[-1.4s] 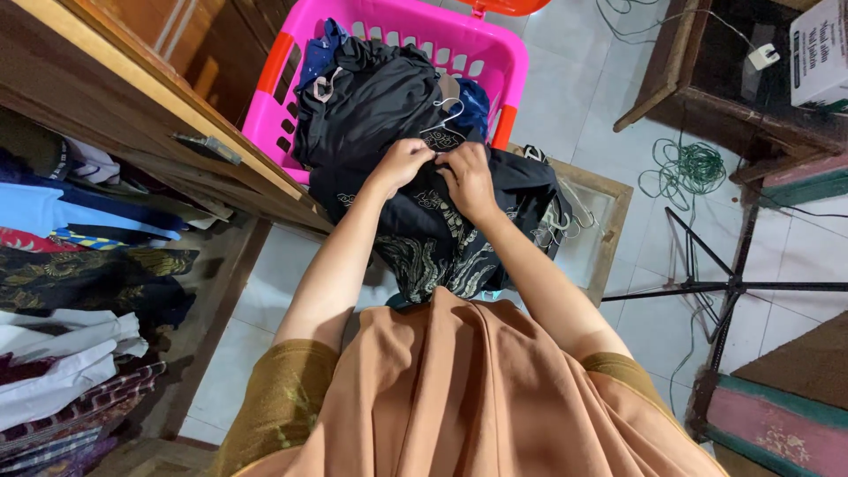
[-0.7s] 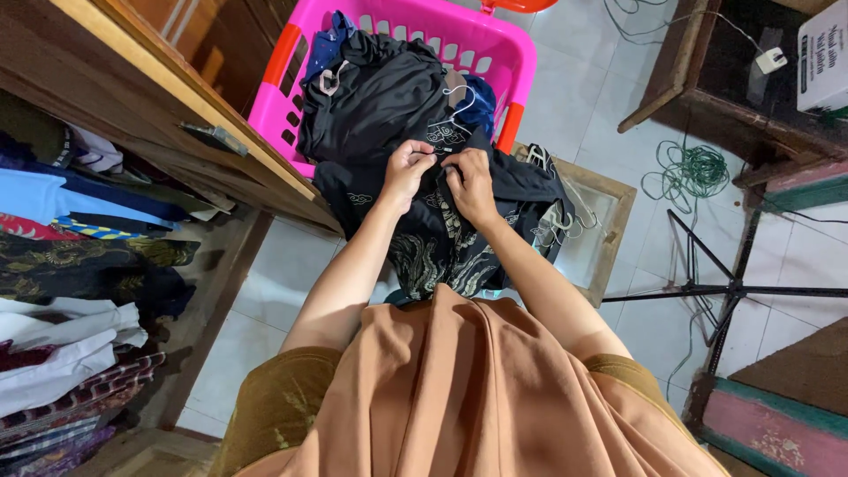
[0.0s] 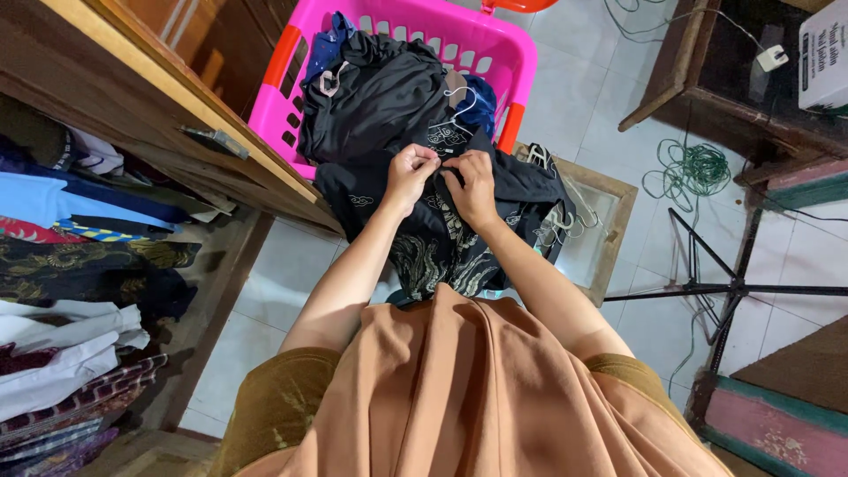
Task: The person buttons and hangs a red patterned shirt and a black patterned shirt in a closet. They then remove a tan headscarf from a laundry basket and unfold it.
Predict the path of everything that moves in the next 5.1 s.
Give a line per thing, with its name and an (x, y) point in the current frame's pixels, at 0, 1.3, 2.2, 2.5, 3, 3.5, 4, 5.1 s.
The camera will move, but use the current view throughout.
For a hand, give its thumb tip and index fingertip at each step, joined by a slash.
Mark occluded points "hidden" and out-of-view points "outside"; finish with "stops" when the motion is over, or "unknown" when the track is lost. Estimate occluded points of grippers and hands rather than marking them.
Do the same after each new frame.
black shirt with gold pattern: (444, 232) (445, 231) (443, 232) (442, 232) (448, 231) (441, 236) (403, 285) (147, 451)
thin white hanger: (454, 117) (460, 117) (457, 116) (455, 116) (453, 129) (441, 121) (401, 197) (61, 351)
left hand: (438, 159)/(436, 157) (433, 175)/(434, 165) (439, 177)/(432, 157) (437, 174)/(429, 153) (396, 147)/(393, 130) (359, 173)/(354, 163) (285, 246)/(276, 235) outside
right hand: (443, 173)/(448, 162) (445, 174)/(442, 165) (443, 171)/(446, 163) (443, 176)/(450, 159) (515, 175)/(530, 157) (530, 182)/(538, 173) (523, 212)/(527, 204) (263, 322)/(259, 299)

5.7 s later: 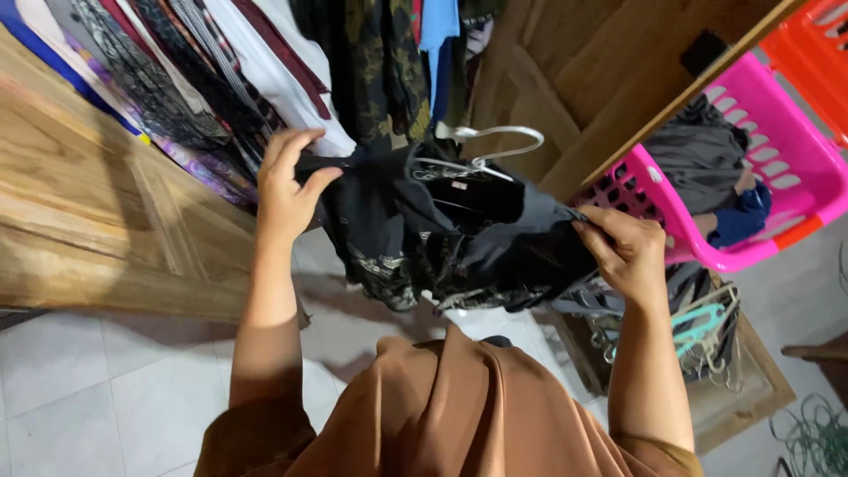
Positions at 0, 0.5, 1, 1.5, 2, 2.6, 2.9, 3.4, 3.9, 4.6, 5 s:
black shirt with gold pattern: (444, 241) (439, 239) (410, 138) (339, 57) (341, 10) outside (333, 2) (378, 114) stops
thin white hanger: (477, 162) (476, 144) (384, 18) hidden hidden hidden hidden hidden hidden hidden hidden
black shirt with pink stripes: (696, 156) (696, 156) (696, 156) (696, 156) (696, 156) (696, 156) (696, 156) (696, 156) (696, 156) (662, 207) (745, 187)
left hand: (335, 171)/(320, 147) (328, 155)/(315, 134) (377, 157)/(355, 148) outside outside (359, 50)/(350, 31) (391, 180)/(373, 161) (521, 267)/(544, 235) (624, 281)/(658, 250) (621, 260)/(637, 227) (680, 236)/(683, 207)
right hand: (577, 226)/(580, 215) (558, 239)/(552, 232) (453, 150)/(444, 142) outside outside (343, 20)/outside (413, 150)/(404, 111) (566, 291)/(610, 273) (642, 333)/(698, 328) (636, 280)/(638, 266) (774, 224)/(772, 217)

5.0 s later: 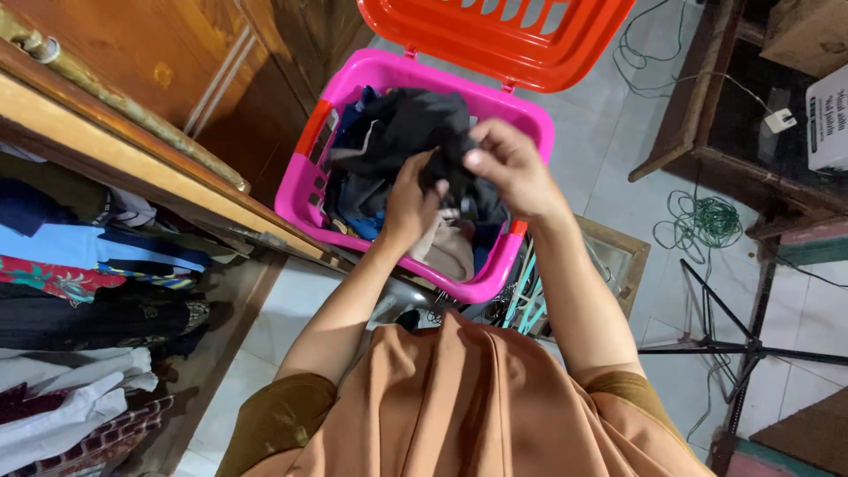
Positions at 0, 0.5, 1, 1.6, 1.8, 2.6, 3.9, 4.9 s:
black shirt with pink stripes: (417, 146) (412, 174) (346, 207) (322, 356) (358, 312) (438, 429) (425, 201) (431, 202)
cream plastic hanger: hidden hidden hidden hidden (564, 259) (564, 259) (531, 234) (646, 269)
left hand: (442, 189)/(424, 160) (385, 143)/(403, 129) (284, 190)/(292, 157) (104, 321)/(111, 288) (263, 266)/(256, 227) (283, 288)/(277, 276) (373, 200)/(364, 187) (381, 195)/(371, 179)
right hand: (470, 157)/(468, 145) (447, 233)/(434, 193) (438, 228)/(441, 174) (517, 266)/(499, 237) (399, 359)/(407, 305) (665, 288)/(660, 289) (514, 276)/(523, 282) (625, 219)/(594, 219)

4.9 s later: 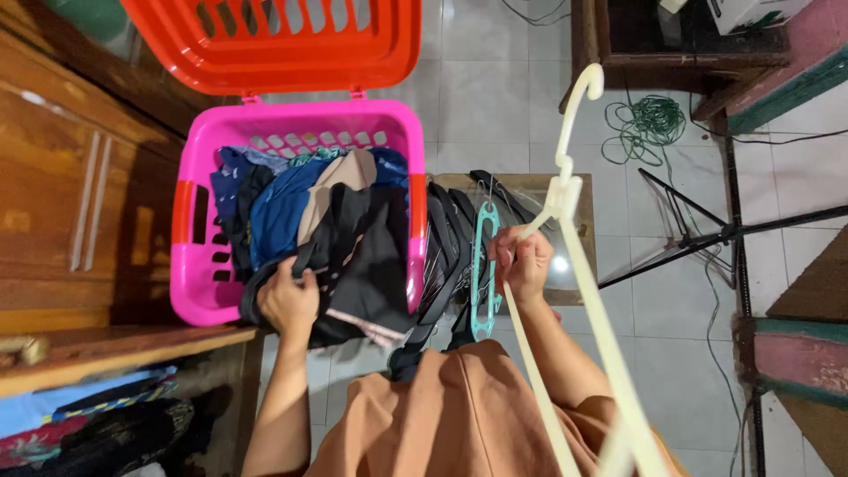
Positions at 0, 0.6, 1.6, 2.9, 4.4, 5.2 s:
black shirt with pink stripes: (347, 272) (367, 269) (354, 261) (336, 320) (376, 378) (374, 356)
cream plastic hanger: (570, 278) (538, 375) (440, 247) (414, 245) (326, 296) (404, 260)
left hand: (307, 269)/(292, 258) (334, 266)/(317, 248) (319, 248)/(303, 232) (319, 268)/(297, 256) (335, 305)/(282, 302) (258, 345)/(232, 334)
right hand: (533, 236)/(507, 241) (491, 340)/(462, 333) (532, 260)/(526, 270) (495, 254)/(504, 258) (481, 351)/(481, 300) (487, 269)/(522, 270)

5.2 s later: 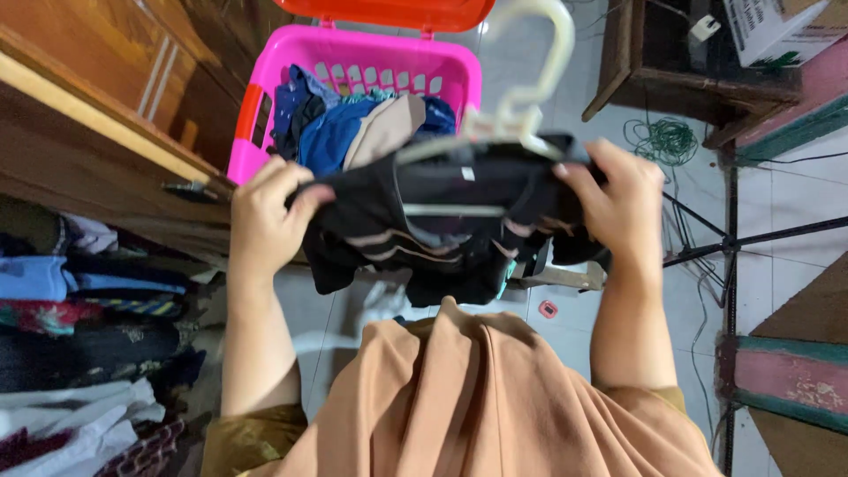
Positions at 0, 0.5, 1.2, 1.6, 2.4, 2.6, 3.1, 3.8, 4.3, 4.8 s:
black shirt with pink stripes: (444, 232) (422, 215) (422, 213) (428, 217) (429, 219) (429, 220) (428, 220) (427, 218) (426, 219) (388, 268)
cream plastic hanger: (490, 143) (429, 123) (421, 132) (429, 131) (430, 133) (429, 134) (428, 135) (431, 133) (437, 130) (427, 200)
left hand: (340, 203)/(314, 191) (410, 176)/(412, 160) (428, 190)/(424, 191) (437, 195)/(433, 193) (433, 182)/(433, 180) (432, 183)/(428, 181) (434, 191)/(427, 181) (424, 186)/(412, 167) (349, 175)/(346, 168) (293, 264)/(295, 239)
right hand: (561, 167)/(594, 171) (465, 146)/(463, 124) (440, 184)/(445, 177) (441, 189)/(446, 184) (434, 189)/(439, 184) (435, 188)/(439, 185) (438, 186)/(438, 188) (447, 180)/(449, 167) (501, 163)/(508, 157) (529, 209)/(531, 199)

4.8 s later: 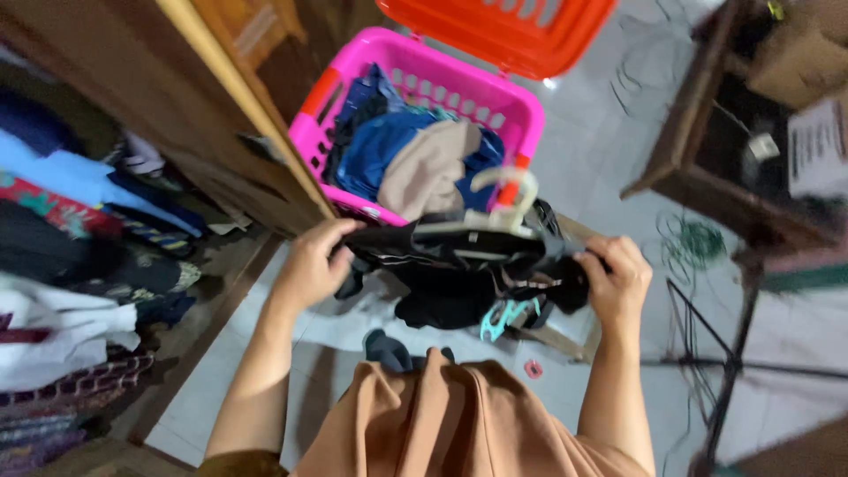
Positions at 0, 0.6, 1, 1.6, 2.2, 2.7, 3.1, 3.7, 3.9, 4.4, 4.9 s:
black shirt with pink stripes: (457, 272) outside outside outside outside outside outside outside stops
cream plastic hanger: (490, 219) (280, 367) (159, 395) outside hidden hidden hidden hidden hidden hidden hidden
tan headscarf: (428, 170) (428, 170) (428, 170) (428, 170) (428, 170) (428, 170) (428, 170) (428, 170) (428, 170) (428, 170) (435, 213)
left hand: (346, 243)/(356, 220) (152, 427)/(142, 421) (55, 473)/(32, 461) outside outside outside outside (187, 283)/(134, 243) (272, 279)/(244, 231) (419, 271)/(425, 229) (412, 251)/(407, 210)
right hand: (582, 254)/(587, 245) (411, 349)/(409, 334) (315, 371)/(314, 358) (158, 399)/(138, 379) outside outside outside (262, 247)/(259, 200) (337, 263)/(353, 220) (443, 284)/(472, 254) (445, 260)/(451, 257)

